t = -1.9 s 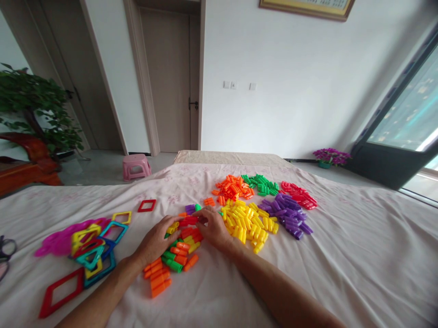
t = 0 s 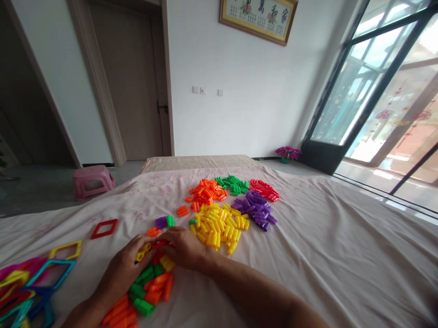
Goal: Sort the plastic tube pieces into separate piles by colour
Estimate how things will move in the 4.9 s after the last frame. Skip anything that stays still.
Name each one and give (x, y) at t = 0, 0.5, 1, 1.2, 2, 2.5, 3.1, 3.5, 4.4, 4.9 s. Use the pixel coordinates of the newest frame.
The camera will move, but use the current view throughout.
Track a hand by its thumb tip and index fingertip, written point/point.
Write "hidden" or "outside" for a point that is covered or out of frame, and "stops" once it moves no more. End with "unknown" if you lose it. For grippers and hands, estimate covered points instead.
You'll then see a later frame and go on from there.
wide orange tube piece: (169, 249) (169, 249) (169, 249) (175, 245) (183, 233) (188, 229) (177, 240) (172, 237) (187, 218) (173, 239)
yellow tube piece: (166, 263) (166, 263) (166, 263) (172, 256) (185, 244) (182, 248) (175, 257) stops
yellow tube piece: (143, 251) (143, 251) (144, 255) (146, 251) (156, 236) (154, 238) (151, 240) (151, 240) (159, 236) (158, 236)
left hand: (153, 249)/(154, 241) (148, 250)/(151, 236) (131, 321)/(138, 263) (147, 298)/(147, 253) (155, 258)/(154, 238) (187, 235)/(186, 220) (139, 235)/(140, 228) (125, 241)/(131, 236) (157, 240)/(157, 237) (164, 241)/(163, 238)
right hand: (159, 251)/(152, 244) (227, 185)/(225, 186) (255, 191)/(253, 187) (235, 208)/(229, 203) (218, 232)/(212, 219) (219, 230)/(214, 218) (212, 235)/(204, 229) (179, 243)/(173, 231) (192, 227)/(197, 225) (179, 245)/(181, 244)

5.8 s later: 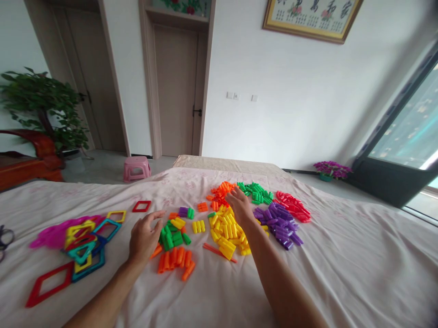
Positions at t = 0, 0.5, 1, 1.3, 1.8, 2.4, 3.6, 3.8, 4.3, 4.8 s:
yellow tube piece: (199, 227) (197, 225) (220, 208) (210, 217) hidden hidden hidden hidden hidden hidden
green tube piece: (185, 238) (185, 238) (185, 238) (185, 238) (185, 236) (253, 190) hidden hidden hidden hidden
green tube piece: hidden hidden hidden hidden hidden (179, 239) (186, 234) (195, 223) (256, 189) hidden
left hand: (162, 219)/(164, 213) (159, 221)/(163, 218) (161, 221)/(165, 220) (162, 222)/(166, 221) (163, 222)/(167, 221) (163, 223)/(166, 222) (170, 222)/(172, 224) (171, 226)/(175, 224) (165, 221)/(166, 218) (168, 220)/(170, 226)
right hand: (227, 192)/(231, 184) (197, 231)/(193, 219) (221, 212)/(218, 203) (212, 219)/(205, 214) (193, 239)/(185, 234) (255, 189)/(253, 185) (187, 241)/(184, 230) (195, 228)/(194, 218) (256, 190)/(259, 183) (182, 241)/(187, 238)

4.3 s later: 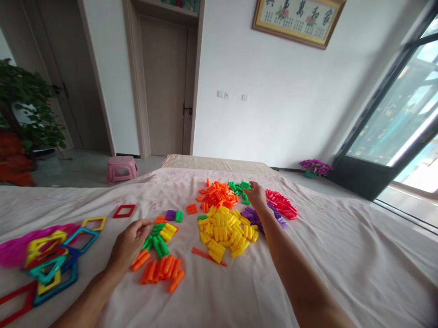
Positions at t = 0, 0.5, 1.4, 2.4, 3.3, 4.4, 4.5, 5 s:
green tube piece: hidden (159, 240) (169, 234) hidden hidden hidden hidden hidden
left hand: (150, 226)/(152, 223) (153, 226)/(156, 231) (162, 229)/(165, 229) (158, 228)/(159, 224) (156, 226)/(156, 222) (154, 224)/(155, 220) stops
right hand: (246, 190)/(249, 183) (168, 248)/(173, 244) (175, 236)/(175, 234) (205, 210)/(204, 211) (215, 196)/(212, 196) (180, 218)/(178, 212) (180, 219)/(177, 214) (178, 222)/(179, 218)

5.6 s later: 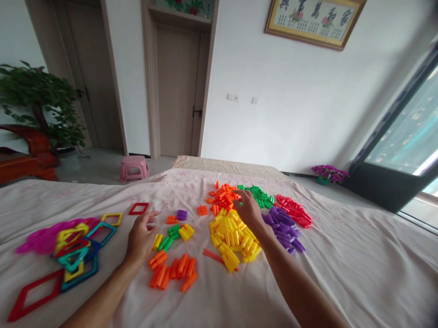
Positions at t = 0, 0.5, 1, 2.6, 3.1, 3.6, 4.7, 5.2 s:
green tube piece: (174, 231) (174, 231) (174, 231) (174, 231) (174, 231) (174, 231) (195, 216) (254, 192)
left hand: (155, 225)/(158, 212) (161, 221)/(156, 211) (162, 219)/(155, 210) (152, 229)/(157, 222) (155, 229)/(159, 224) stops
right hand: (236, 201)/(233, 192) (191, 237)/(184, 225) (191, 242)/(184, 229) unknown

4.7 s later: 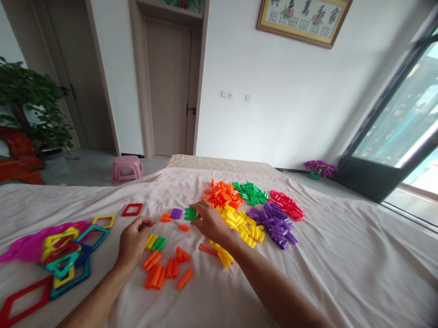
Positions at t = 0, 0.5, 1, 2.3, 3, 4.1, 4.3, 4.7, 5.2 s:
green tube piece: (190, 214) (249, 188) hidden hidden hidden hidden hidden hidden hidden
green tube piece: (159, 244) (159, 244) (159, 244) (182, 224) (247, 186) hidden hidden hidden hidden
orange tube piece: (183, 255) (183, 255) (183, 255) (183, 255) (183, 255) (191, 231) (210, 192) (208, 192) hidden
orange tube piece: (152, 261) (152, 261) (152, 261) (166, 232) (166, 242) stops
left hand: (148, 227)/(152, 224) (150, 226)/(152, 223) (147, 228)/(152, 223) (172, 230)/(172, 226) (160, 221)/(161, 219) (154, 220)/(155, 219) stops
right hand: (192, 223)/(189, 209) (252, 192)/(251, 183) (174, 244)/(168, 237) (185, 227)/(189, 223) (247, 191)/(245, 187) (191, 227)/(185, 223) (215, 197)/(210, 194) (213, 197)/(206, 193) (184, 230)/(185, 231)

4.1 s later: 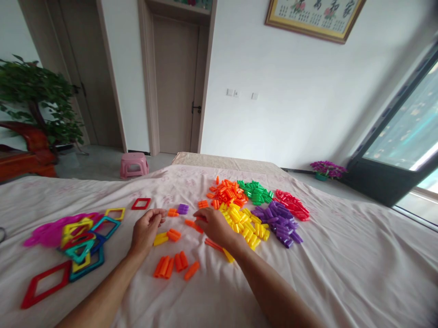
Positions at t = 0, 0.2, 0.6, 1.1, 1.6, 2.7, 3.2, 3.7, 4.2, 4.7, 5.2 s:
purple tube piece: (183, 209) (183, 209) (183, 209) (183, 209) (183, 209) (186, 212) (258, 209) hidden hidden hidden hidden
orange tube piece: (198, 226) (216, 189) (214, 189) hidden hidden hidden hidden hidden hidden hidden hidden
orange tube piece: (173, 212) (173, 212) (173, 212) (173, 212) (173, 212) (169, 216) (168, 217) (175, 217) (188, 224) (209, 193) hidden
left hand: (162, 214)/(163, 213) (162, 214)/(163, 212) (163, 214)/(164, 212) (162, 214)/(164, 213) (163, 214)/(165, 213) (167, 212)/(167, 209) (167, 215)/(167, 210) (172, 218)/(169, 208) (182, 225)/(180, 217) (179, 241)/(184, 227) (181, 234)/(184, 219)
right hand: (198, 222)/(192, 218) (221, 194)/(216, 192) (219, 194)/(213, 190) (191, 225)/(191, 226) (203, 208)/(198, 197) (188, 218)/(184, 208) (259, 211)/(258, 203) (218, 221)/(211, 216) (190, 225)/(193, 231) (213, 200)/(208, 197) (184, 232)/(182, 230)

